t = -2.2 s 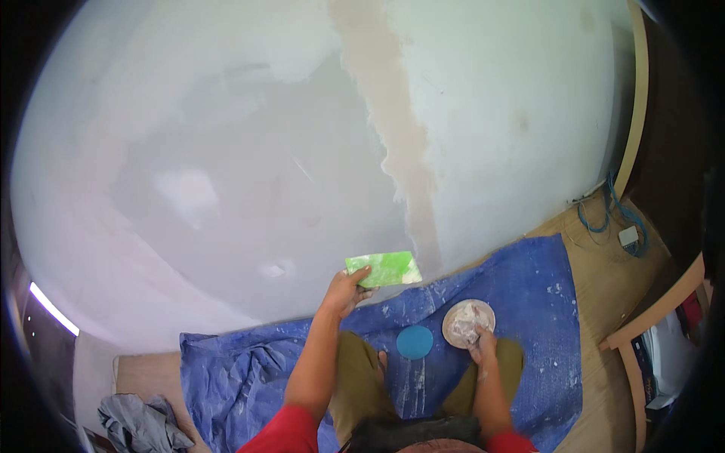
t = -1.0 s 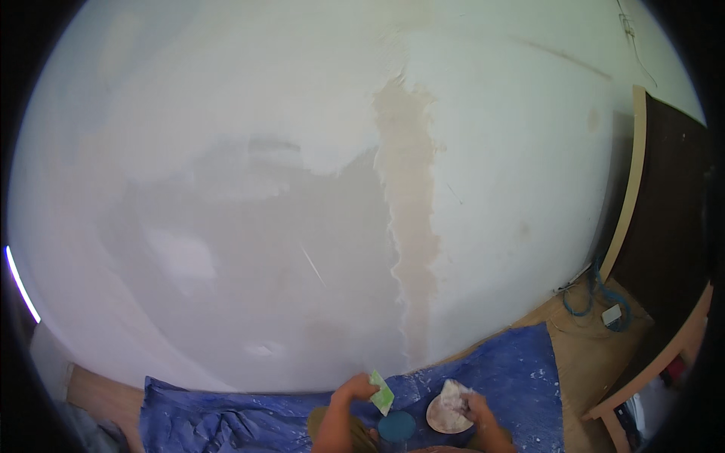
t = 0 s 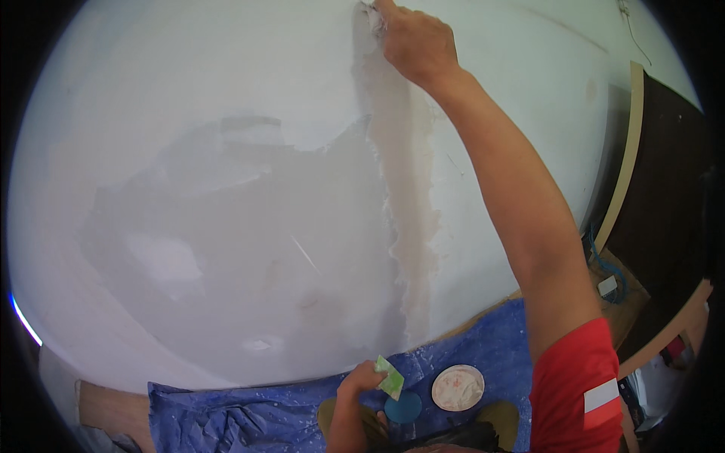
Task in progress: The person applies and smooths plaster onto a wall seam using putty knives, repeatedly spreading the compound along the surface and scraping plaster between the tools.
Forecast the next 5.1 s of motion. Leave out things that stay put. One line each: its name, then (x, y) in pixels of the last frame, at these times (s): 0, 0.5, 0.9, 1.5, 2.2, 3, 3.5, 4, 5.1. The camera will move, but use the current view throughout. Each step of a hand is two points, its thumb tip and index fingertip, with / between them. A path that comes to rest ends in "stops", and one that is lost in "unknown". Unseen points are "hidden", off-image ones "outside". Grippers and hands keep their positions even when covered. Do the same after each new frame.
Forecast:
green plastic scraper: (390, 377) (391, 377) (400, 373) (412, 329) (398, 340) (287, 404) (235, 452) (223, 403) (220, 383)
plaster-covered red scraper: (373, 19) (388, 59) (396, 95) (410, 167) (452, 210) (455, 219) (517, 131) (507, 1) (469, 56)
left hand: (385, 373)/(382, 374) (388, 374)/(384, 375) (396, 370)/(393, 371) (399, 327)/(402, 329) (386, 339)/(390, 340) (271, 398)/(275, 403) (221, 439)/(226, 442) (210, 382)/(216, 389) (215, 368)/(217, 378)
right hand: (397, 26)/(389, 15) (409, 76)/(395, 68) (420, 114)/(404, 107) (434, 187)/(420, 174) (473, 210)/(462, 202) (469, 219)/(465, 214) (522, 125)/(523, 142) outside/(503, 17) (484, 49)/(478, 72)

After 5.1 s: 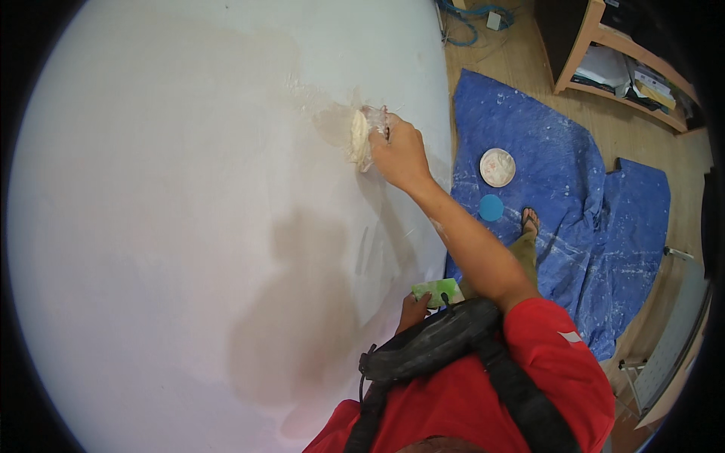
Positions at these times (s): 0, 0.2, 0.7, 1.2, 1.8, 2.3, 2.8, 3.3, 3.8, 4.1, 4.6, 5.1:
plaster-covered red scraper: (368, 136) (340, 135) (397, 130) (397, 166) (344, 135) (402, 147) (354, 135) (388, 141) (348, 187) (403, 147) (399, 169) (378, 131)
right hand: (375, 132)/(375, 133) (357, 130)/(353, 130) (409, 146)/(406, 132) (406, 178)/(404, 161) (360, 157)/(357, 144) (406, 153)/(404, 144) (369, 159)/(362, 136) (391, 148)/(390, 138) (373, 192)/(364, 178) (409, 160)/(407, 146) (408, 181)/(404, 164) (381, 143)/(380, 131)

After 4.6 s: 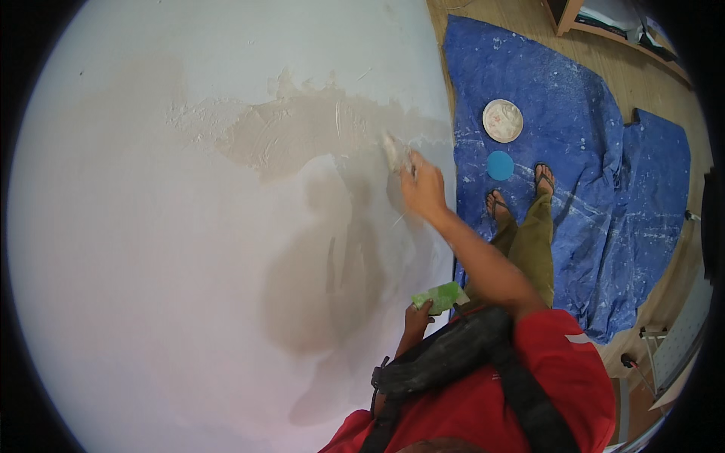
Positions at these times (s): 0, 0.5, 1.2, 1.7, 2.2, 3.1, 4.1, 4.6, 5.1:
green plastic scraper: (439, 299) (441, 295) (444, 292) (441, 299) (442, 297) (442, 297) (443, 291) (451, 287) (457, 265)
plaster-covered red scraper: (394, 153) (357, 111) (409, 144) (377, 136) (386, 114) (388, 125) (322, 129) (438, 146) (452, 164)
left hand: (433, 298)/(434, 299) (432, 295)/(436, 295) (434, 293)/(436, 292) (434, 300)/(435, 301) (435, 297)/(436, 298) (435, 299)/(435, 302) (436, 292)/(438, 291) (440, 289)/(442, 288) (445, 274)/(449, 269)
right hand: (408, 169)/(401, 145) (364, 127)/(362, 110) (412, 159)/(406, 140) (393, 161)/(382, 136) (393, 126)/(393, 108) (401, 150)/(390, 129) (330, 151)/(325, 124) (443, 155)/(444, 142) (464, 166)/(456, 157)

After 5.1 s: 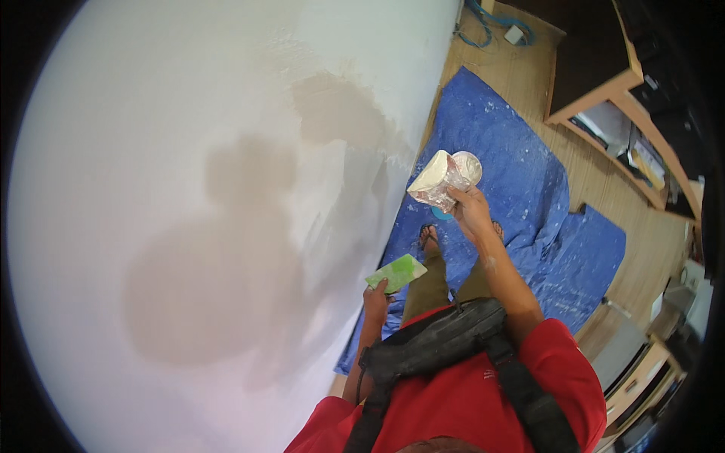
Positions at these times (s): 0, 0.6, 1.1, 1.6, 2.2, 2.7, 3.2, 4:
green plastic scraper: (397, 274) (397, 303) (392, 298) (388, 292) (386, 291) (389, 292) (382, 290) (385, 303)
plaster-covered red scraper: (439, 181) (400, 149) (393, 169) (396, 141) (411, 142) (415, 158) (392, 134) (412, 155)
left hand: (385, 279)/(387, 276) (388, 306)/(389, 306) (382, 300)/(383, 301) (378, 292)/(379, 294) (377, 289)/(378, 293) (379, 291)/(380, 294) (378, 289)/(379, 292) (376, 303)/(377, 307)
right hand: (450, 186)/(444, 177) (400, 158)/(404, 148) (398, 175)/(399, 165) (400, 147)/(401, 143) (409, 155)/(412, 144) (415, 163)/(417, 158) (391, 151)/(397, 129) (410, 165)/(416, 156)

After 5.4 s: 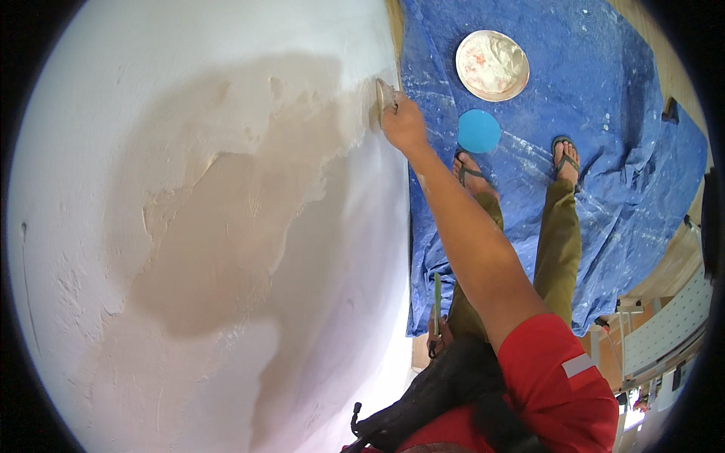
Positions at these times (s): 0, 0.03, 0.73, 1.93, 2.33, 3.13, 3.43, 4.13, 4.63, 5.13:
green plastic scraper: (437, 304) (436, 304) (437, 299) (438, 313) (438, 299) (439, 317) (439, 305) (428, 306) (421, 312) (417, 312)
plaster-covered red scraper: (385, 100) (380, 99) (370, 104) (342, 139) (389, 105) (329, 149) (397, 132) (348, 161) (383, 141) (346, 276)
left hand: (441, 322)/(440, 314) (440, 322)/(439, 314) (439, 319)/(437, 311) (442, 318)/(439, 310) (444, 314)/(441, 306) (444, 320)/(445, 313) (443, 321)/(444, 316) (430, 325)/(433, 317) (422, 329)/(425, 324) (416, 330)/(419, 323)
right hand: (390, 106)/(391, 94) (388, 108)/(388, 95) (381, 142)/(377, 110) (364, 171)/(350, 141) (400, 110)/(401, 96) (355, 183)/(338, 154) (401, 151)/(400, 132) (359, 192)/(342, 153) (389, 163)/(388, 141) (354, 280)/(320, 248)

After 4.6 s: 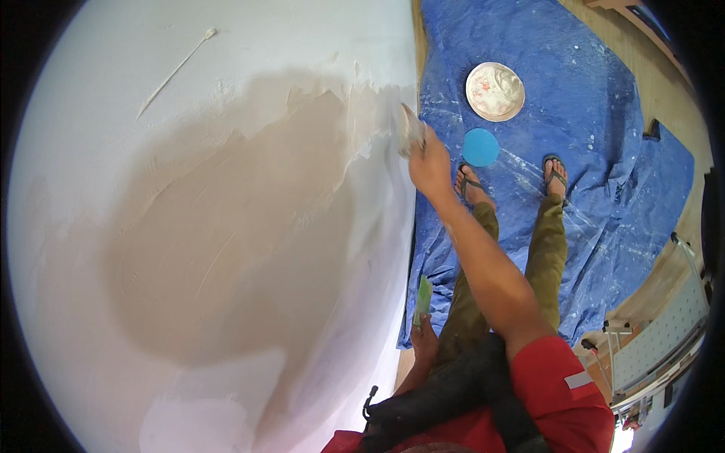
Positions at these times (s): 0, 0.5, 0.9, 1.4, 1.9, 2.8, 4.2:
green plastic scraper: (423, 300) (420, 297) (416, 303) (425, 274) (469, 267) (528, 258) (511, 244)
plaster-covered red scraper: (410, 130) (388, 198) (350, 196) (499, 201) (554, 216) (575, 232) (568, 224)
left hand: (422, 315)/(425, 314) (418, 312)/(420, 309) (415, 312)/(420, 311) (404, 295)/(410, 282) (443, 295)/(446, 273) (503, 283)/(505, 259) (508, 277)/(505, 249)
right hand: (414, 145)/(414, 131) (392, 207)/(375, 170) (381, 224)/(360, 193) (509, 224)/(508, 199) (566, 244)/(560, 216) (582, 247)/(580, 226) (585, 237)/(577, 218)

